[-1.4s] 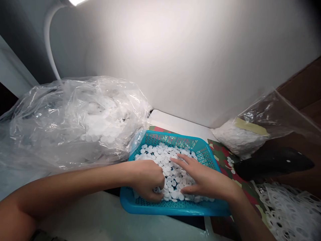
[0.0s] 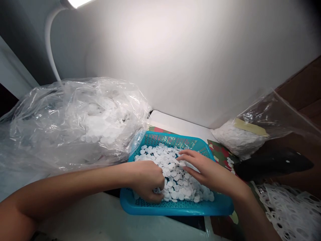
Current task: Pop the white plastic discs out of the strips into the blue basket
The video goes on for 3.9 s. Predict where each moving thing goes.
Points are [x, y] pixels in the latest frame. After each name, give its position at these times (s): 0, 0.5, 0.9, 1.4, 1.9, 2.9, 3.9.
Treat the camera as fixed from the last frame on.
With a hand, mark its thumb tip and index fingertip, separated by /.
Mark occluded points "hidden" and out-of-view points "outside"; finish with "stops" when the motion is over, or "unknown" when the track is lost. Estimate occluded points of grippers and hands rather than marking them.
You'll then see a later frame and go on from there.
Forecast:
right hand: [186, 168]/[178, 163] [187, 167]/[179, 161] [187, 165]/[175, 156] [194, 161]/[186, 157] [196, 163]/[191, 163] [192, 182]/[191, 185] [192, 176]/[182, 181]

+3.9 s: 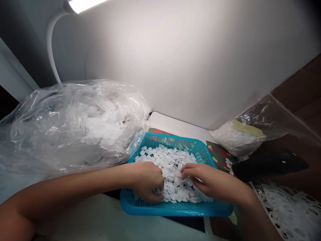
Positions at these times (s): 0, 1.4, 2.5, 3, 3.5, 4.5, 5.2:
right hand: [191, 177]/[181, 182] [181, 177]/[176, 174] [178, 173]/[174, 171] [180, 161]/[173, 159] [184, 170]/[175, 166] [186, 170]/[179, 170] [177, 156]/[176, 157]

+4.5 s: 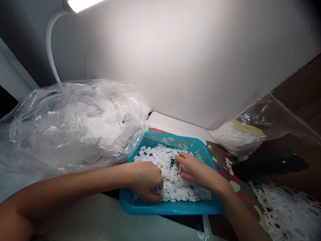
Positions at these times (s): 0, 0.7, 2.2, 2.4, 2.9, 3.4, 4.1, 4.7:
right hand: [185, 170]/[179, 169] [177, 156]/[175, 157] [175, 174]/[171, 170] [175, 174]/[171, 170] [174, 167]/[168, 164] [174, 171]/[173, 167] [175, 177]/[173, 176] [177, 172]/[170, 169]

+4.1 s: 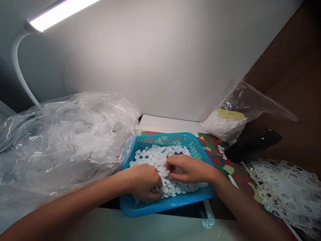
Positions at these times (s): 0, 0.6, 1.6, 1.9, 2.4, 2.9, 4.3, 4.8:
right hand: [172, 175]/[171, 174] [173, 170]/[166, 169] [167, 172]/[179, 176] [167, 175]/[166, 166] [174, 176]/[169, 174] [166, 165]/[174, 171] [170, 170]/[173, 173] [169, 177]/[167, 168]

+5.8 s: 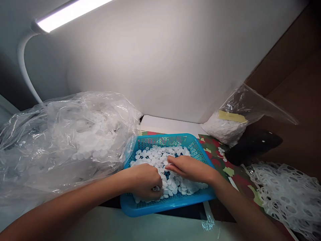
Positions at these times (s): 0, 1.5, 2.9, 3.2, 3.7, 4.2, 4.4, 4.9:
right hand: [168, 168]/[174, 170] [179, 194]/[170, 187] [171, 172]/[171, 172] [169, 169]/[172, 170] [169, 170]/[173, 172] [171, 164]/[168, 168] [172, 166]/[166, 165] [175, 176]/[170, 174]

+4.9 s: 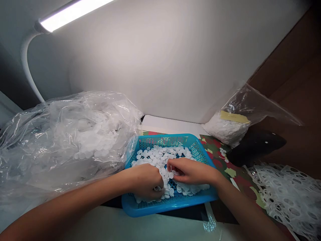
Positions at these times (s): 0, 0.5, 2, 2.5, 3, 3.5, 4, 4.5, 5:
right hand: [177, 177]/[171, 174] [170, 168]/[174, 168] [173, 182]/[167, 171] [170, 170]/[175, 172] [170, 167]/[173, 170] [174, 179]/[164, 169] [172, 173]/[173, 175] [171, 170]/[170, 172] [173, 181]/[169, 173]

